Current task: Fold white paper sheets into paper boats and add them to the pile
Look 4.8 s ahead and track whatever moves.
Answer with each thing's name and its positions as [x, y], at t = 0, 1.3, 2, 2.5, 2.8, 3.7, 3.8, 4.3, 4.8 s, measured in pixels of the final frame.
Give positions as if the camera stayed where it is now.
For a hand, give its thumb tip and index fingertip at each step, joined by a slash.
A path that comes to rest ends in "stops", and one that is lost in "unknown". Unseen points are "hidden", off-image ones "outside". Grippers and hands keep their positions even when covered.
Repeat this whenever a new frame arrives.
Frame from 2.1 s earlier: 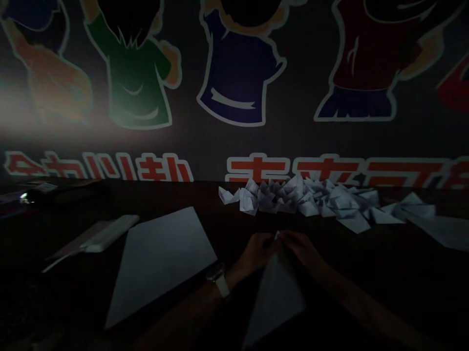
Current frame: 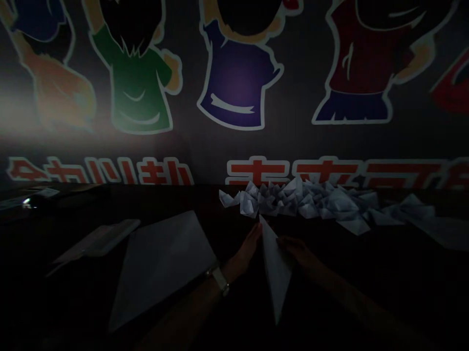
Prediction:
folded white paper sheet: [276, 270] [284, 248] [282, 239] [278, 234] [272, 227] [266, 237] [265, 239] [271, 254] [278, 237]
right hand: [279, 240]/[275, 245] [285, 241]/[278, 238] [293, 232]/[284, 223] unknown

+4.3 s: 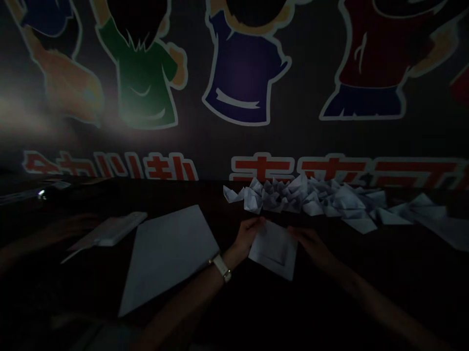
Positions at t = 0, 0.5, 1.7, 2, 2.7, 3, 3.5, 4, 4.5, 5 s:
folded white paper sheet: [274, 249] [281, 232] [281, 222] [281, 224] [279, 232] [281, 234] [283, 232] [283, 232] [282, 230] [280, 237]
left hand: [266, 220]/[268, 225] [272, 227]/[274, 232] [272, 230]/[274, 218] [275, 235]/[271, 212] [269, 234]/[272, 221] [270, 236]/[276, 226] [271, 228]/[271, 222] [267, 223]/[269, 233] [265, 221]/[269, 215] [273, 226]/[267, 222]
right hand: [288, 229]/[284, 234] [295, 224]/[291, 226] [294, 223]/[293, 225] [294, 223]/[292, 227] [290, 234]/[284, 221] [293, 236]/[285, 228] [294, 229]/[289, 230] [297, 223]/[294, 224] [296, 223]/[294, 222] [293, 226]/[292, 227]

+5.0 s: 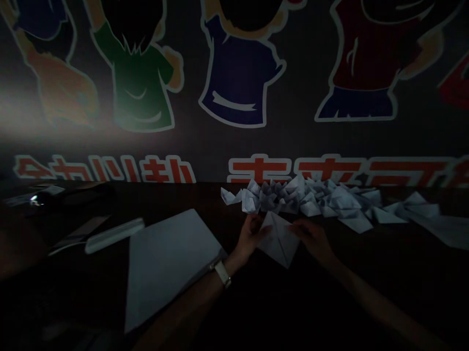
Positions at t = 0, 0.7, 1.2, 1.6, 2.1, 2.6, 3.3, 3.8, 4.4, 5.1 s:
folded white paper sheet: [278, 239] [278, 238] [278, 237] [283, 226] [282, 228] [274, 234] [278, 230] [282, 229] [287, 247] [278, 247]
left hand: [271, 228]/[266, 224] [269, 227]/[262, 231] [270, 229]/[262, 232] [265, 224]/[261, 229] [265, 224]/[260, 222] [271, 228]/[270, 226] [260, 219]/[271, 228] [264, 222]/[267, 231] [269, 228]/[270, 237] unknown
right hand: [291, 228]/[290, 229] [291, 229]/[287, 232] [290, 229]/[291, 237] [299, 222]/[293, 227] [297, 232]/[292, 226] [290, 234]/[282, 231] [294, 240]/[287, 225] unknown

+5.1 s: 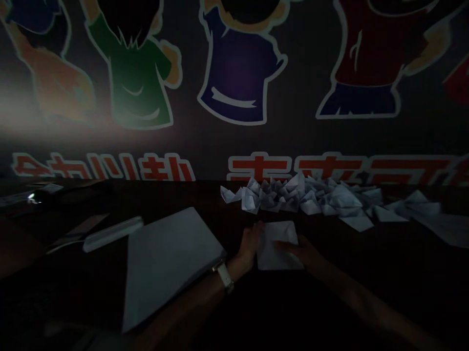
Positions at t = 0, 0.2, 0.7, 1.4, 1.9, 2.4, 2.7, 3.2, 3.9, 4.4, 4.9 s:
folded white paper sheet: [278, 246] [277, 243] [270, 229] [282, 227] [282, 236] [284, 239] [281, 238] [271, 228] [281, 241] [287, 256] [287, 257]
right hand: [277, 242]/[274, 240] [278, 241]/[275, 242] [285, 232]/[281, 235] [302, 215]/[291, 224] [295, 235]/[290, 237] [299, 236]/[293, 236] [300, 229]/[294, 229] [292, 229]/[287, 230] [281, 235]/[284, 243] [283, 231]/[281, 237] [288, 227]/[282, 230]

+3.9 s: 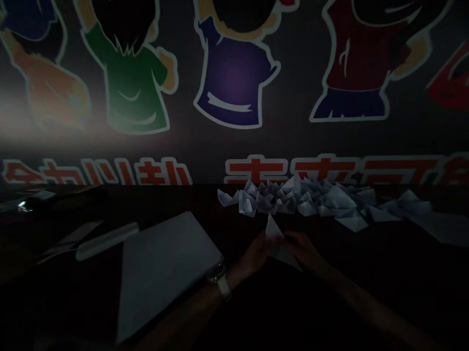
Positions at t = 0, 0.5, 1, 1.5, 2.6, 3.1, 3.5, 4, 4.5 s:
folded white paper sheet: [278, 244] [284, 259] [285, 260] [278, 248] [264, 227] [263, 225] [266, 233] [278, 242] [275, 237]
left hand: [275, 239]/[278, 238] [277, 244]/[279, 250] [278, 244]/[277, 258] [272, 236]/[274, 248] [258, 223]/[260, 239] [269, 233]/[264, 224] [275, 242]/[272, 226] [275, 244]/[273, 222] [268, 238]/[270, 221]
right hand: [278, 238]/[281, 246] [280, 233]/[279, 239] [285, 230]/[279, 233] [280, 237]/[279, 243] [278, 242]/[275, 251] [278, 249]/[273, 249] [272, 250]/[270, 242] [283, 236]/[276, 225] [285, 234]/[278, 227]

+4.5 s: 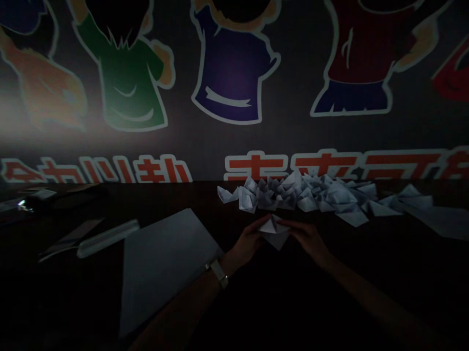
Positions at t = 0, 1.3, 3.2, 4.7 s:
left hand: [268, 234]/[270, 217] [272, 234]/[278, 233] [268, 226]/[270, 237] [278, 237]/[265, 210]
right hand: [286, 229]/[279, 222] [293, 229]/[285, 231] [287, 225]/[285, 232] [281, 239]/[272, 232]

